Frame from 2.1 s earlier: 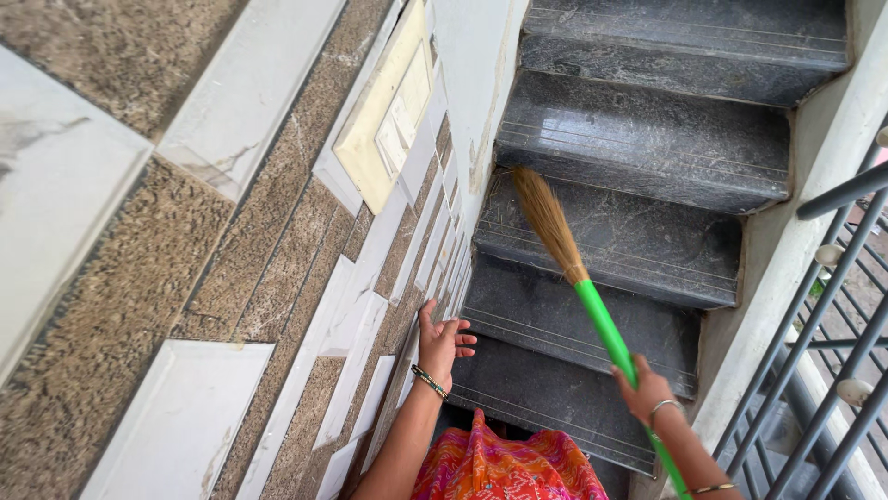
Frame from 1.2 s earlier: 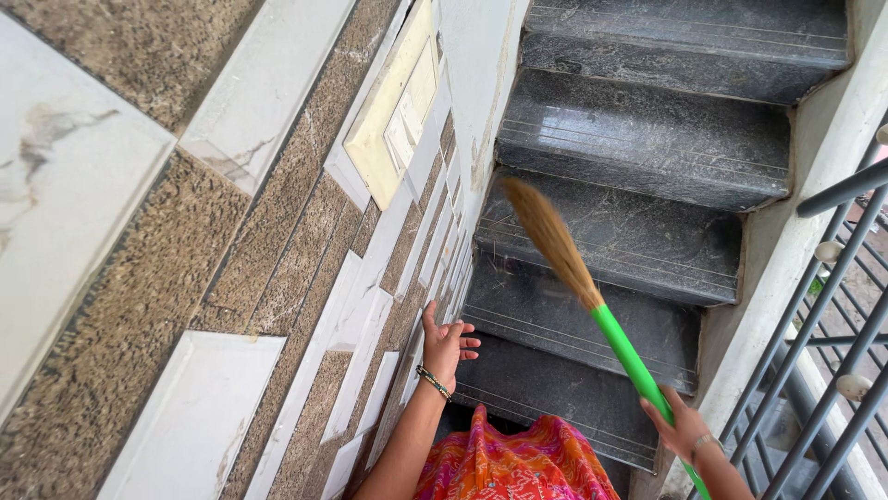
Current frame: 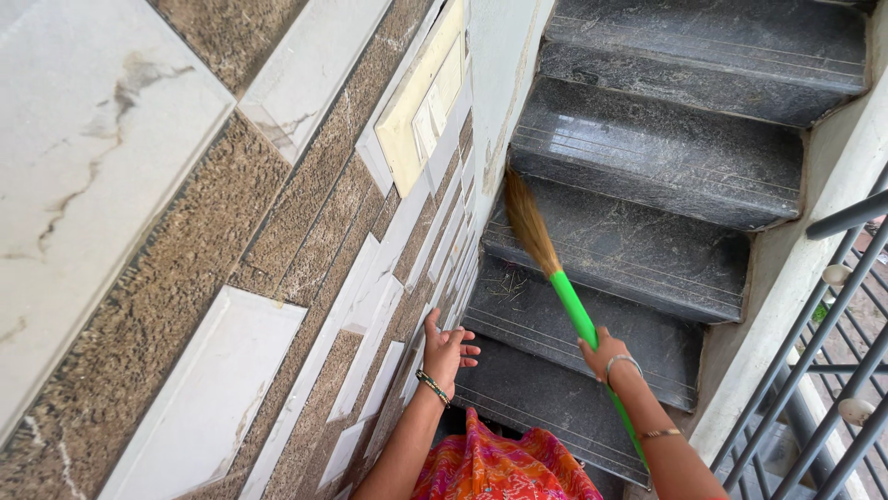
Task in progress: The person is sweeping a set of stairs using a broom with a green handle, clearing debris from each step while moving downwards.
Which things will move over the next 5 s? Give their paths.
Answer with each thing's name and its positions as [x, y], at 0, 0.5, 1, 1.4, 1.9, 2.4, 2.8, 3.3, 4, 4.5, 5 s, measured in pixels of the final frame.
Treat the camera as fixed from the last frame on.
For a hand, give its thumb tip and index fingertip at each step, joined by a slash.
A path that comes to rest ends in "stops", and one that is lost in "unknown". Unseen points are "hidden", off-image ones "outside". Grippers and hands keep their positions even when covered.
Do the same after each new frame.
grass broom with green handle: [568, 294] [560, 288] [572, 303] [551, 288] [545, 285] [601, 292] [574, 292] [587, 385] [571, 318] [606, 359] [577, 325]
left hand: [460, 330]/[438, 310] [466, 332]/[444, 312] [462, 337]/[445, 321] [467, 335]/[449, 318] [468, 336]/[451, 319] [457, 341]/[441, 323] [450, 349]/[435, 332] [482, 361]/[464, 343] [481, 372]/[463, 355] [514, 371]/[495, 352] [495, 375]/[476, 357]
right hand: [580, 340]/[598, 335] [573, 346]/[590, 341] [587, 370]/[604, 361] [562, 337]/[580, 330] [555, 337]/[574, 330] [622, 351]/[639, 343] [597, 342]/[610, 330] [635, 456]/[646, 436] [610, 378]/[618, 361] [637, 445]/[655, 428] [594, 385]/[611, 384]

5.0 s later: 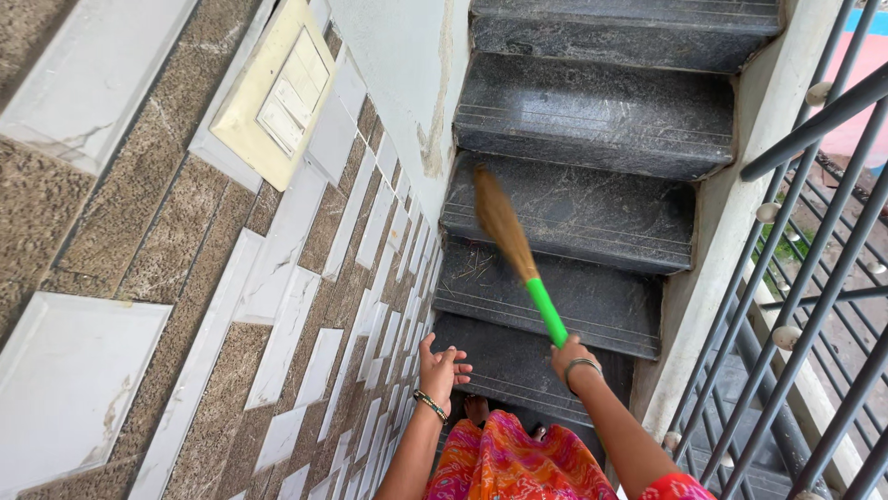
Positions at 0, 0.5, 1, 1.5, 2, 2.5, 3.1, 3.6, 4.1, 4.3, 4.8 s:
grass broom with green handle: [537, 292] [593, 318] [459, 275] [512, 303] [455, 291] [516, 311] [451, 318] [505, 328] [455, 275] [475, 268] [530, 279]
left hand: [453, 347]/[435, 333] [503, 344]/[488, 326] [478, 354]/[468, 353] [497, 391]/[485, 373] [469, 373]/[449, 356] [503, 398]/[482, 370] [445, 395]/[428, 372] [473, 406]/[462, 372] [458, 353]/[442, 330] [476, 338]/[456, 317] [513, 352]/[498, 327]
right hand: [556, 347]/[574, 345] [598, 382]/[615, 391] [516, 343]/[514, 337] [557, 373]/[557, 369] [590, 379]/[593, 371] [589, 390]/[589, 381] [605, 405]/[603, 399] [589, 407]/[586, 400] [605, 414]/[604, 409] [603, 414]/[603, 409] [600, 426]/[601, 419]

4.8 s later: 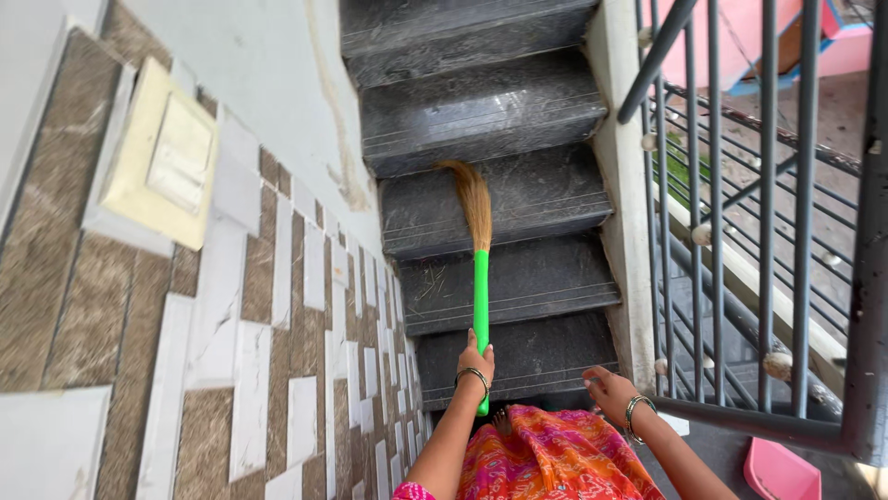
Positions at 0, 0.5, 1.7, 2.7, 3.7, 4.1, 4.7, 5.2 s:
grass broom with green handle: [481, 272] [551, 259] [461, 281] [527, 325] [590, 245] [507, 254] [442, 296] [564, 308]
left hand: [489, 346]/[468, 327] [532, 330]/[517, 303] [432, 380]/[418, 350] [467, 398]/[466, 360] [588, 307]/[579, 272] [520, 316]/[507, 289] [490, 344]/[459, 335] [618, 424]/[580, 383]
right hand: [589, 383]/[588, 376] [633, 386]/[630, 379] [601, 392]/[600, 387] [614, 410]/[613, 404] [621, 387]/[622, 380] [585, 341]/[586, 333] [528, 356]/[532, 351] [562, 354]/[578, 358]

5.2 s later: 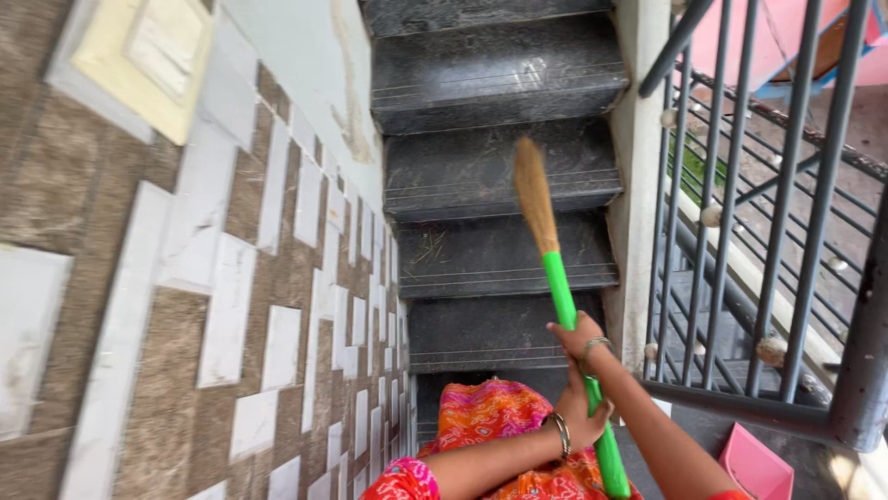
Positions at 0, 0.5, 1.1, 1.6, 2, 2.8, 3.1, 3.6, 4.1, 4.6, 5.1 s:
grass broom with green handle: [558, 281] [664, 376] [646, 347] [638, 332] [645, 341] [645, 362] [604, 375] [645, 340] [551, 316] [555, 270] [535, 275]
left hand: [603, 394]/[568, 353] [540, 365]/[547, 361] [511, 392]/[514, 384] [517, 411]/[520, 403] [516, 410]/[516, 400] [509, 401]/[501, 388] [492, 397]/[481, 381] [419, 384]/[386, 360] [385, 394]/[350, 367] [370, 392]/[337, 364] [369, 393]/[341, 362]
right hand: [553, 328]/[570, 333] [656, 407]/[676, 413] [635, 386]/[642, 376] [632, 369]/[636, 357] [643, 391]/[656, 362] [644, 411]/[655, 408] [613, 418]/[627, 410] [633, 371]/[649, 379] [562, 351]/[576, 345] [575, 301]/[591, 295] [571, 310]/[581, 296]

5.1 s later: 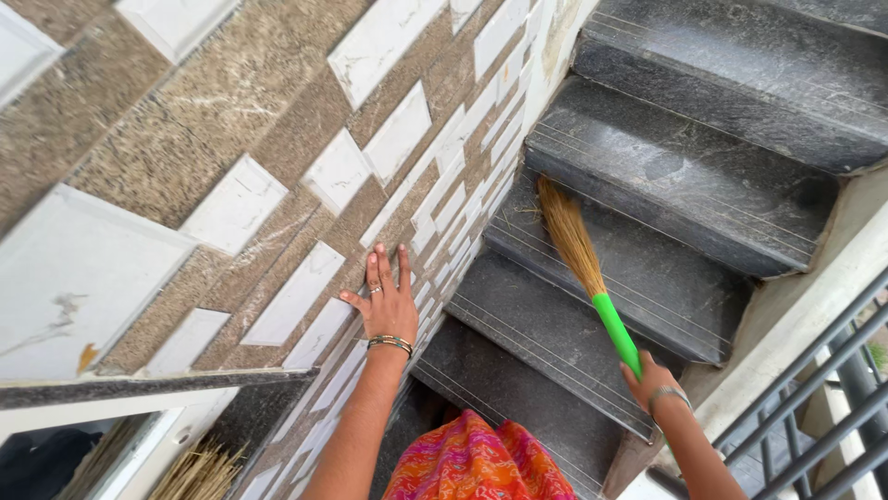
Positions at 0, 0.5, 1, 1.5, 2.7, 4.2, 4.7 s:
grass broom with green handle: [608, 311] [601, 273] [566, 333] [560, 398] [584, 375] [548, 413] [578, 491]
left hand: [400, 295]/[400, 249] [400, 290]/[401, 251] [403, 291]/[401, 257] [413, 289]/[401, 256] [408, 306]/[397, 274] [517, 337]/[498, 343] [485, 245]/[492, 257]
right hand: [621, 364]/[639, 360] [611, 317]/[630, 311] [589, 389]/[602, 371] [583, 465]/[603, 456] [580, 434]/[599, 443] outside outside

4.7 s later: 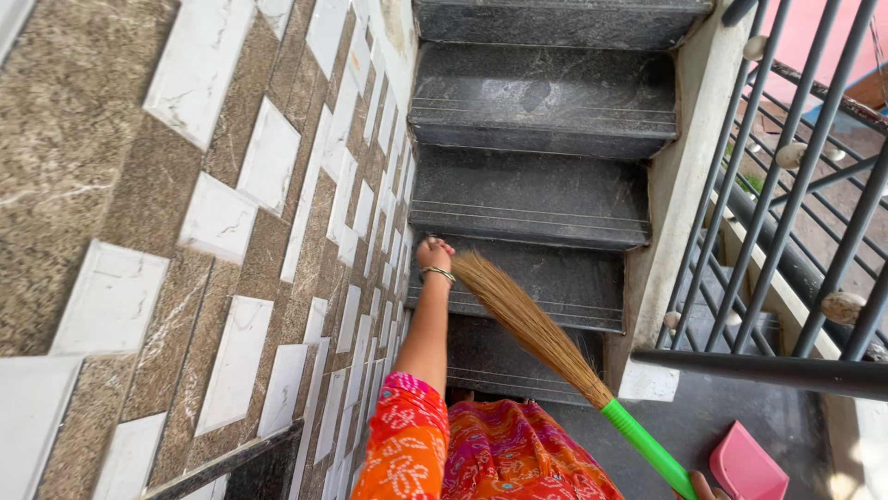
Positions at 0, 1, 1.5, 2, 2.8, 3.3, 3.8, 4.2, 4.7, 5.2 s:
grass broom with green handle: [608, 406] [603, 337] [567, 280] [603, 316] [582, 341] [579, 342] [648, 325] [612, 322] [569, 287] [597, 308]
left hand: [431, 228]/[443, 236] [422, 234]/[416, 227] [564, 331]/[550, 329] [571, 380]/[571, 374] [540, 418]/[528, 385] [555, 421]/[538, 394] [625, 389]/[618, 386] [601, 397]/[591, 375] [573, 342]/[564, 335] [596, 378]/[587, 364]
right hand: [669, 464]/[688, 451] [641, 448]/[660, 439] [579, 330]/[561, 343] [590, 345]/[589, 353] [652, 408]/[645, 405] [665, 425]/[659, 423] [659, 433]/[650, 430] [658, 442]/[652, 436] [657, 436]/[655, 430] [646, 427]/[644, 422]

